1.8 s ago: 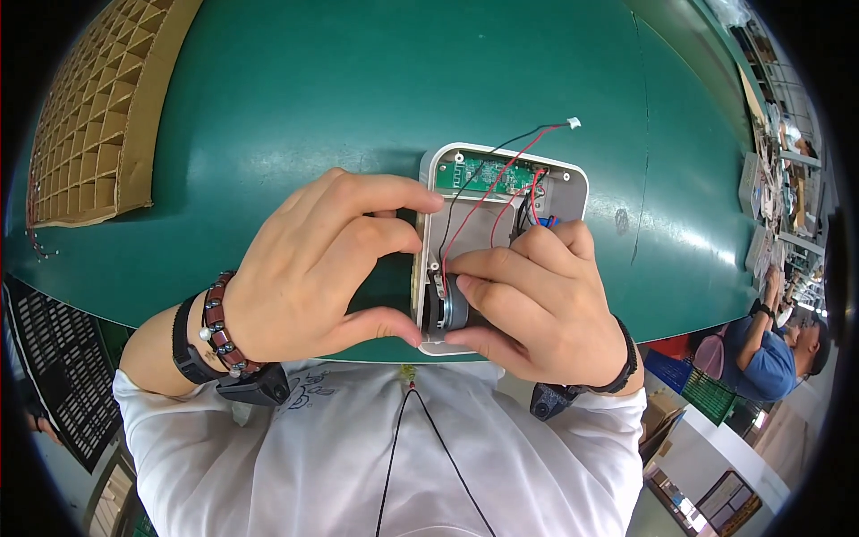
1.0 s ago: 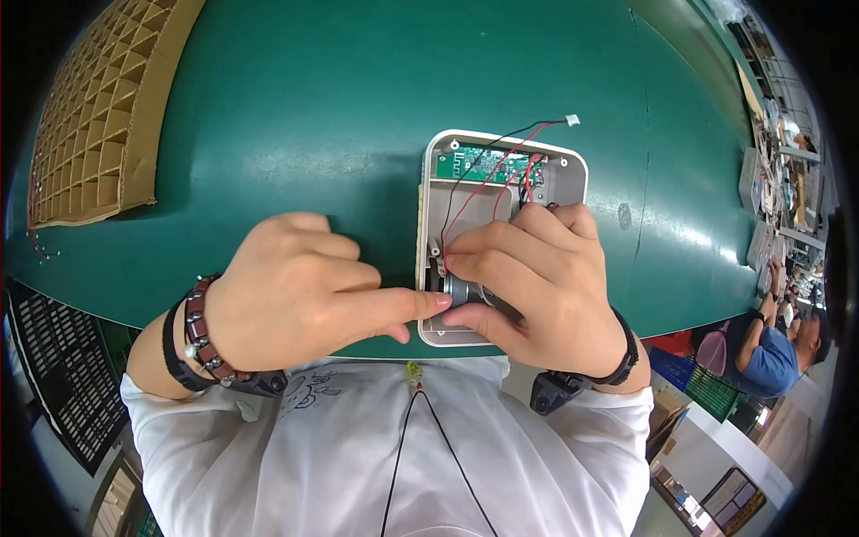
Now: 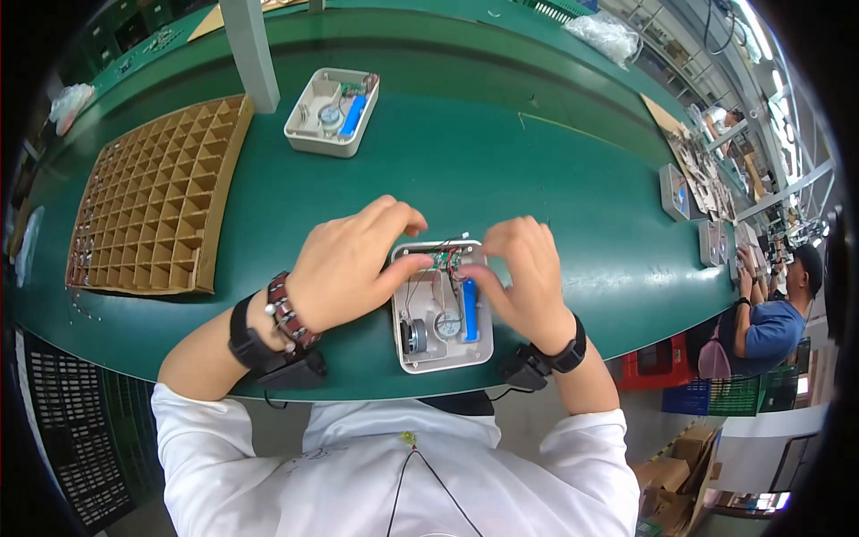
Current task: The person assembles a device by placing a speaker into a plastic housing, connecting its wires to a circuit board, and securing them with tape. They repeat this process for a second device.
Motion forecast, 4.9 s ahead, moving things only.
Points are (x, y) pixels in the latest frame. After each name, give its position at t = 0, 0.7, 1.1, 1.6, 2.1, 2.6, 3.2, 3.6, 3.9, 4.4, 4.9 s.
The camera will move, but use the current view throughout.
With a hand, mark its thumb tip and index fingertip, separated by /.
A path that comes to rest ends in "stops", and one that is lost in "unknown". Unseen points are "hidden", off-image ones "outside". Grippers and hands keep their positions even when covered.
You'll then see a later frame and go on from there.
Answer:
white plastic housing with circuit board and blue battery: (442, 306) (442, 306) (442, 306) (448, 312) (447, 318) (453, 319) (456, 325) (458, 331) (456, 329) (566, 227) (659, 187)
white plastic housing with circuit board and blue battery: (331, 111) (331, 111) (331, 111) (331, 111) (331, 111) (331, 111) (331, 111) (331, 111) (331, 111) (331, 111) (352, 161)
left hand: (428, 262)/(413, 247) (432, 248)/(429, 259) (425, 239)/(420, 243) (409, 262)/(412, 249) (406, 270)/(411, 254) (411, 273)/(413, 255) (409, 269)/(412, 253) (406, 261)/(408, 258) (411, 260)/(405, 257) (308, 159)/(306, 137) (341, 207)/(337, 191)
right hand: (459, 277)/(470, 257) (463, 236)/(454, 227) (453, 243)/(448, 234) (485, 288)/(481, 282) (471, 286)/(460, 276) (470, 284)/(465, 269) (468, 282)/(467, 271) (463, 296)/(464, 278) (466, 323)/(466, 294) (542, 285)/(545, 260) (478, 287)/(463, 254)

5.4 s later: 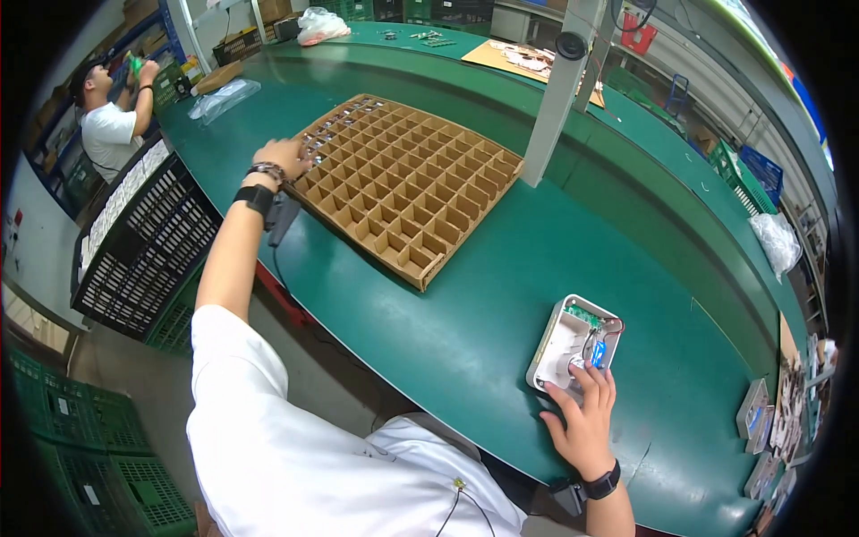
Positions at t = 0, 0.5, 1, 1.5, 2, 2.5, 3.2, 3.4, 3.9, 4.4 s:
round speaker with red and black wires: hidden hidden (520, 248) (605, 429) (584, 426) (597, 371) (559, 365) (552, 365) stops
left hand: (309, 158)/(302, 154) (308, 137)/(304, 135) (490, 198)/(485, 214) (591, 384)/(576, 405) (577, 386)/(554, 401) (603, 289)/(608, 301) (522, 399)/(558, 331) (520, 401)/(553, 333) (512, 411)/(549, 340) (510, 407)/(536, 372)
right hand: (546, 418)/(549, 389) (545, 411)/(545, 384) (548, 406)/(577, 374) (556, 433)/(610, 395) (553, 438)/(577, 402) (586, 390)/(601, 348) (550, 393)/(570, 369) (545, 397)/(566, 372) (544, 401)/(563, 375) (540, 400)/(559, 373)

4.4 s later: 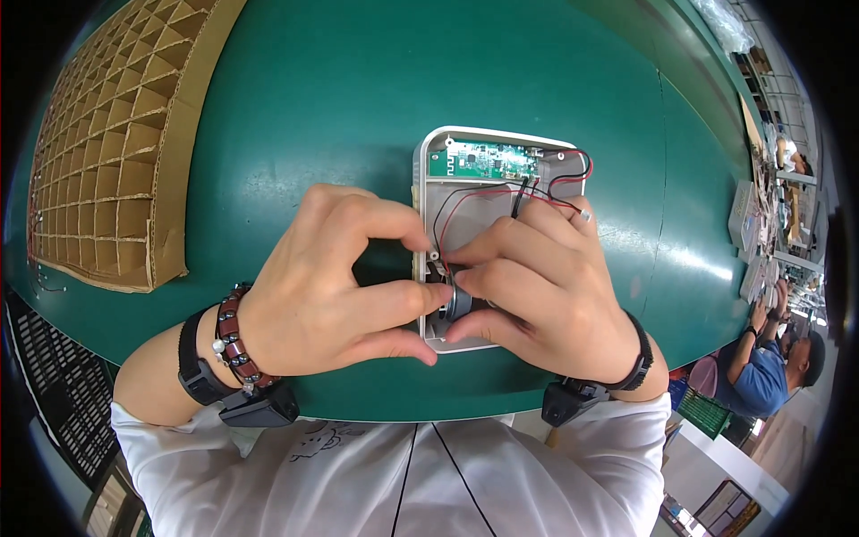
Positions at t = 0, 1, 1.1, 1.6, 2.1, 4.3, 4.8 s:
left hand: (417, 362)/(433, 299) (411, 353)/(406, 293) (414, 351)/(408, 285) (471, 310)/(473, 259) (494, 234)/(490, 223) (440, 146)/(447, 128) (435, 146)/(442, 128)
right hand: (462, 334)/(477, 286) (450, 322)/(470, 278) (453, 310)/(470, 273) (547, 195)/(568, 180) (550, 205)/(569, 200) (529, 186)/(529, 177) (533, 186)/(533, 176)

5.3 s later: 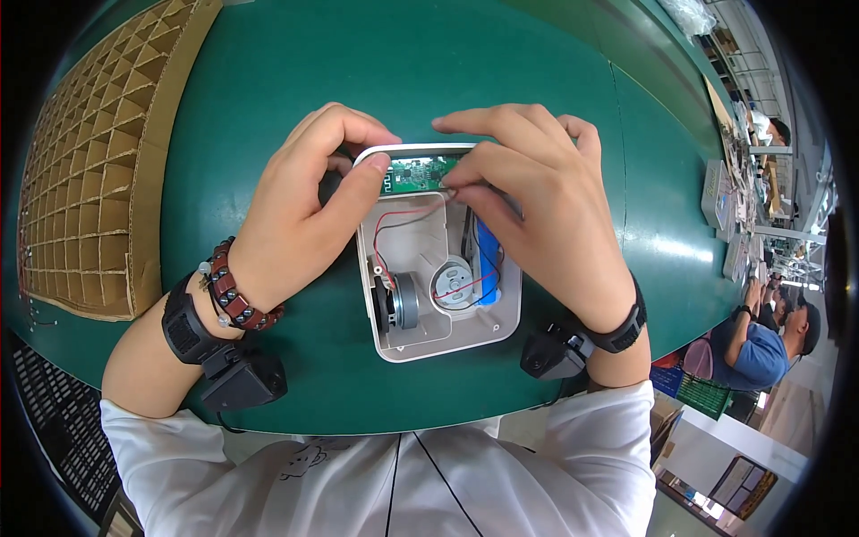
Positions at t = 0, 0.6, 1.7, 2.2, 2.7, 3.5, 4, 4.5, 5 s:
white plastic housing with circuit board and blue battery: (440, 252) (441, 254) (658, 279) (731, 294) stops
round speaker with red and black wires: hidden hidden hidden hidden hidden hidden (228, 188) (269, 86) (228, 86)
left hand: (374, 162)/(384, 146) (374, 161)/(379, 154) (333, 149)/(344, 153) (380, 141)/(384, 137) unknown
right hand: (476, 192)/(472, 180) (474, 208)/(475, 193) (619, 308)/(630, 293) (624, 194)/(634, 188) (407, 175)/(451, 183) (398, 170)/(403, 151) (460, 189)/(466, 158) (675, 178)/(690, 168) (652, 183)/(679, 170)

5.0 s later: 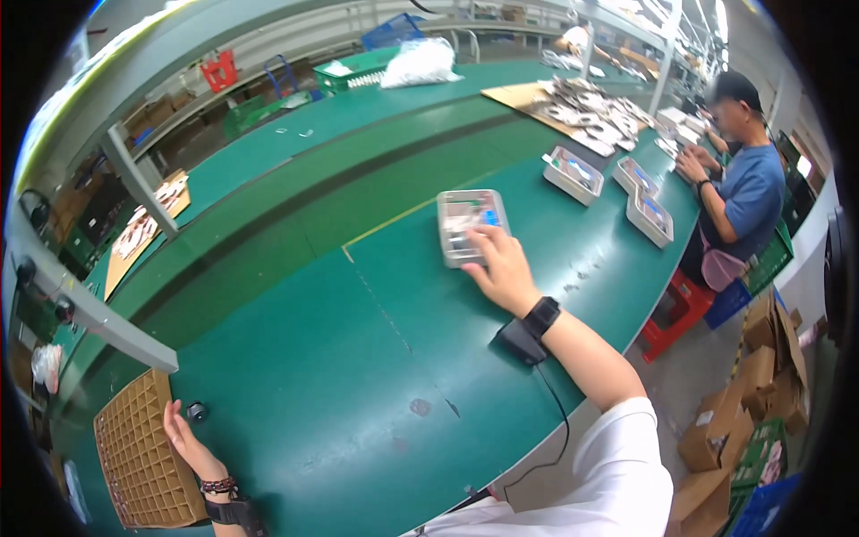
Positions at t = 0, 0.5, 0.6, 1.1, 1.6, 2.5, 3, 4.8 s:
white plastic housing with circuit board and blue battery: (472, 227) (388, 295) stops
round speaker with red and black wires: (458, 243) (361, 310) stops
round speaker with red and black wires: (197, 411) (188, 424) (184, 428) (177, 428) (172, 437) (177, 435) (176, 438) hidden
white plastic housing with circuit board and blue battery: (573, 175) (584, 180) (597, 188) (611, 206) stops
left hand: (174, 415)/(174, 403) (188, 423)/(175, 414) (185, 426)/(172, 419) (170, 427)/(163, 420) (166, 437)/(159, 431) stops
right hand: (465, 266)/(469, 234) (582, 201)/(589, 188) (592, 208)/(600, 195) (541, 166)/(551, 152) (554, 176)/(570, 175) (553, 165)/(558, 142) (553, 164)/(560, 146) (577, 140)/(584, 145)

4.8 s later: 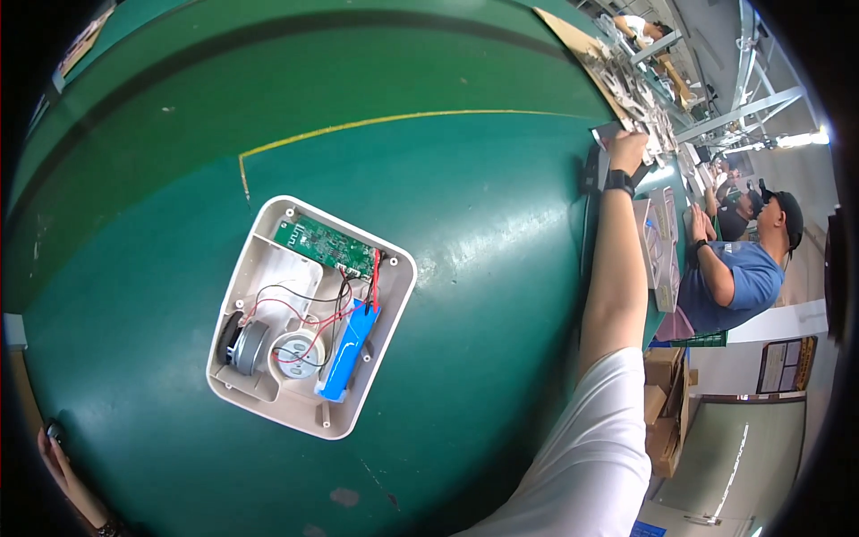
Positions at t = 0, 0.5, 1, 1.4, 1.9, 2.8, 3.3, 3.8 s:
white plastic housing with circuit board and blue battery: (311, 317) (311, 317) (311, 317) (324, 285) (234, 518) outside stops
round speaker with red and black wires: (244, 344) (244, 344) (244, 344) (262, 341) (217, 535) hidden hidden hidden
thin black tape strip: hidden hidden (597, 137) hidden hidden outside outside outside
right hand: (622, 126)/(624, 135) (595, 127)/(603, 135) (587, 131)/(591, 125) (429, 197)/(380, 174) (228, 486)/(199, 449) outside outside outside

